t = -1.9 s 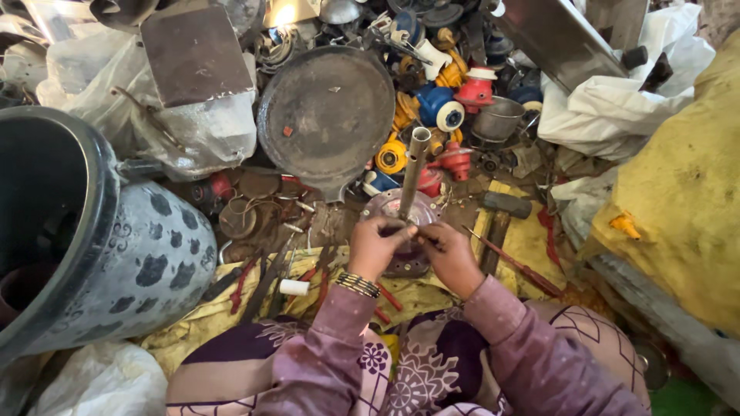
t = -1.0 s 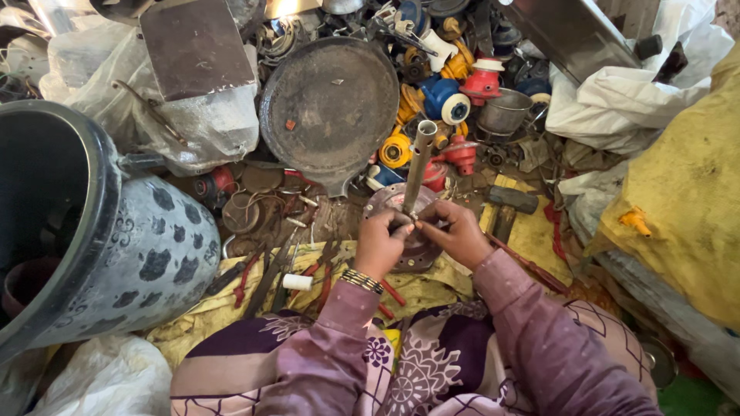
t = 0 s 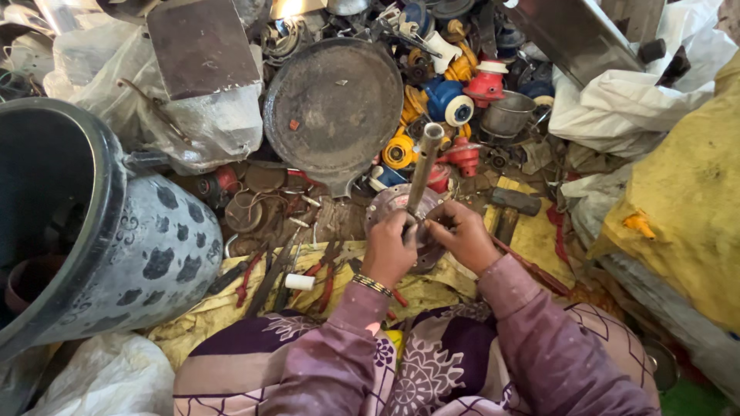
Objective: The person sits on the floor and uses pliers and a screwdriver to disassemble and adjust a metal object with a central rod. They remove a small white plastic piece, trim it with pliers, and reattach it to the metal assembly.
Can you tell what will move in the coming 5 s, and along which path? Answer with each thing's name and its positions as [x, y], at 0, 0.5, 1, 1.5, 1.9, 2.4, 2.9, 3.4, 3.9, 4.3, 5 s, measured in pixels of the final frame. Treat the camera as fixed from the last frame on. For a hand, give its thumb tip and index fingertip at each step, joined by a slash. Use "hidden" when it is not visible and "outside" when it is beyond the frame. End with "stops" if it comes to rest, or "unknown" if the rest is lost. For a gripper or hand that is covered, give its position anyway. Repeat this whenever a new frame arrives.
left hand: [414, 228]/[410, 223] [415, 228]/[413, 224] [417, 226]/[413, 222] [417, 224]/[413, 221] [410, 225]/[412, 218] [412, 217]/[410, 211] [407, 224]/[406, 217] [382, 204]/[384, 181] [407, 206]/[403, 193] stops
right hand: [430, 226]/[432, 221] [428, 218]/[424, 226] [428, 218]/[427, 226] [425, 226]/[429, 217] [426, 222]/[428, 214] [427, 218]/[428, 209] [427, 219]/[428, 209] [422, 218]/[423, 217] [421, 208]/[420, 213] [421, 203]/[419, 213] [433, 204]/[432, 202]

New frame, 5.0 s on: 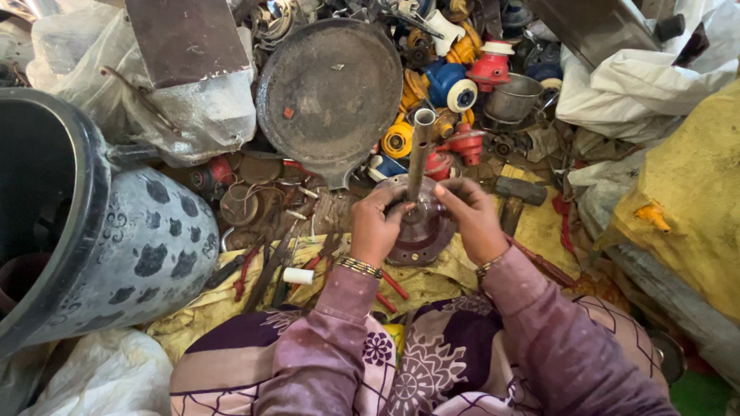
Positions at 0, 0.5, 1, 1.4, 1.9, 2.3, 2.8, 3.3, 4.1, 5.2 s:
left hand: [411, 203]/[408, 186] [411, 201]/[407, 184] [411, 203]/[406, 186] [410, 204]/[405, 186] [409, 205]/[405, 187] [409, 205]/[404, 189] [409, 204]/[405, 189] [403, 210]/[402, 190] [389, 199]/[393, 199] [393, 197]/[398, 191]
right hand: [438, 195]/[436, 194] [427, 196]/[426, 198] [434, 202]/[437, 195] [435, 198]/[432, 199] [427, 205]/[428, 198] [425, 201]/[429, 199] [424, 203]/[422, 203] [428, 202]/[427, 205] [422, 213]/[419, 202] [433, 207]/[429, 211]

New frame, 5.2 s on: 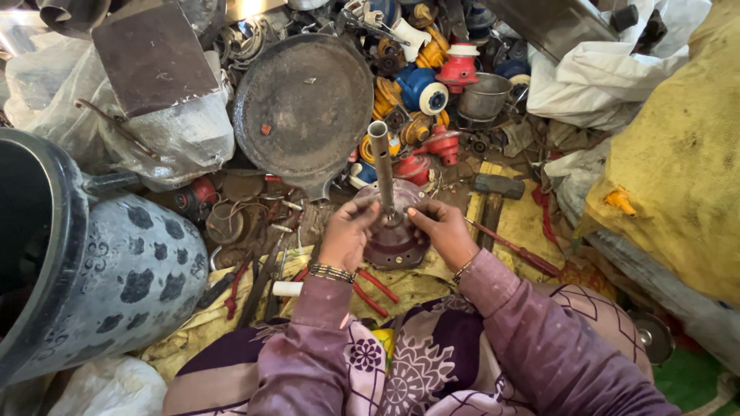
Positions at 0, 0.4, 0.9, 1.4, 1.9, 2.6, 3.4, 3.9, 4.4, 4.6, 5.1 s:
left hand: [371, 205]/[376, 198] [366, 198]/[373, 217] [378, 204]/[379, 198] [367, 191]/[376, 213] [372, 195]/[378, 214] [377, 199]/[380, 201] [396, 257]/[395, 265] [351, 220]/[356, 232] [374, 237]/[371, 240] [384, 245]/[378, 240] [385, 248]/[368, 204]
right hand: [411, 212]/[407, 216] [412, 212]/[409, 219] [419, 215]/[415, 220] [422, 218]/[419, 223] [425, 219]/[421, 225] [431, 237]/[426, 236] [448, 249]/[424, 254] [651, 71]/[628, 66] [504, 192]/[494, 188] [448, 215]/[444, 212] [398, 244]/[400, 206]

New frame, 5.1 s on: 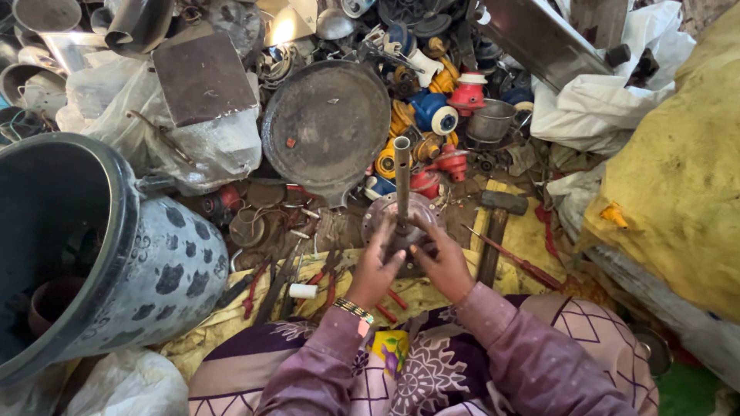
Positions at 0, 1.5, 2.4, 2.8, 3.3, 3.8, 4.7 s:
metal pipe: [402, 181] [402, 222] [395, 214] [417, 197] [432, 199] [491, 164] [533, 174]
round maroon motor housing: [404, 233] [404, 233] [404, 233] [404, 233] [404, 233] [404, 233] [419, 233]
left hand: [403, 255]/[388, 214] [358, 229]/[355, 210] [348, 215]/[343, 200] [335, 215]/[335, 203] [328, 215]/[327, 207] [335, 218]/[335, 211] [391, 242]/[375, 232]
right hand: [414, 251]/[416, 218] [461, 223]/[459, 213] [449, 232]/[445, 220] [471, 219]/[469, 231] [490, 215]/[487, 232] [515, 213]/[499, 222] [520, 204]/[509, 221]

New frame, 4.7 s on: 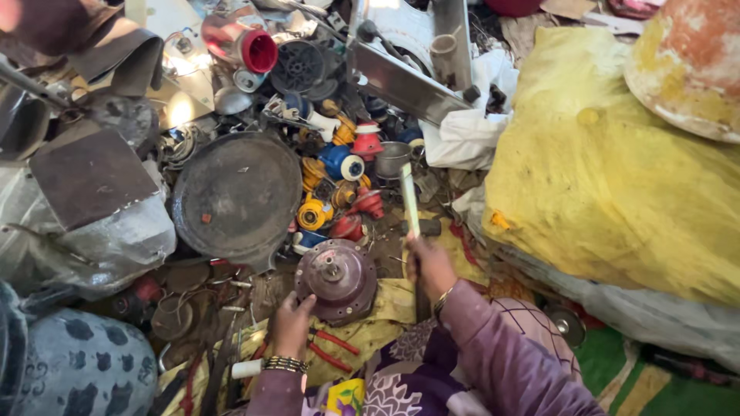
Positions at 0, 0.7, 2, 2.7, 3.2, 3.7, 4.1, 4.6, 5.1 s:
round maroon motor housing: [335, 281] [333, 282] [320, 283] [319, 284] stops
long red screwdriver: [417, 284] [417, 284] [417, 284] [423, 266] [351, 255] [309, 258] [299, 263] [303, 261] [297, 260]
left hand: [312, 297]/[295, 291] [313, 297]/[291, 290] [330, 314]/[276, 290] [328, 310]/[281, 268] [343, 300]/[294, 261] [333, 285]/[314, 267] stops
right hand: [412, 232]/[408, 248] [449, 187]/[442, 192] [437, 280]/[457, 273] [437, 268]/[451, 257] [417, 196]/[401, 206] [361, 225]/[366, 228] [349, 230]/[356, 229] [348, 228]/[358, 214] [349, 223]/[352, 228]

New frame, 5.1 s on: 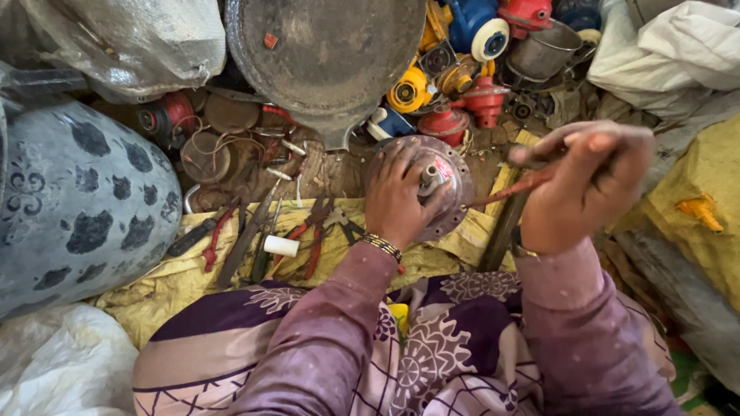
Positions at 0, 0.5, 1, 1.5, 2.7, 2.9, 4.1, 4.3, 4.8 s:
long red screwdriver: [538, 179] [502, 173] [510, 179] [519, 185] [531, 204] [531, 204] [495, 191] [495, 194] [488, 208]
right hand: [598, 138]/[581, 144] [539, 112]/[533, 133] [444, 178]/[447, 184] [515, 149]/[534, 145] [625, 177]/[577, 179] [622, 178]/[575, 180] [536, 133]/[524, 171] [538, 137]/[526, 175] [520, 170]/[517, 210]

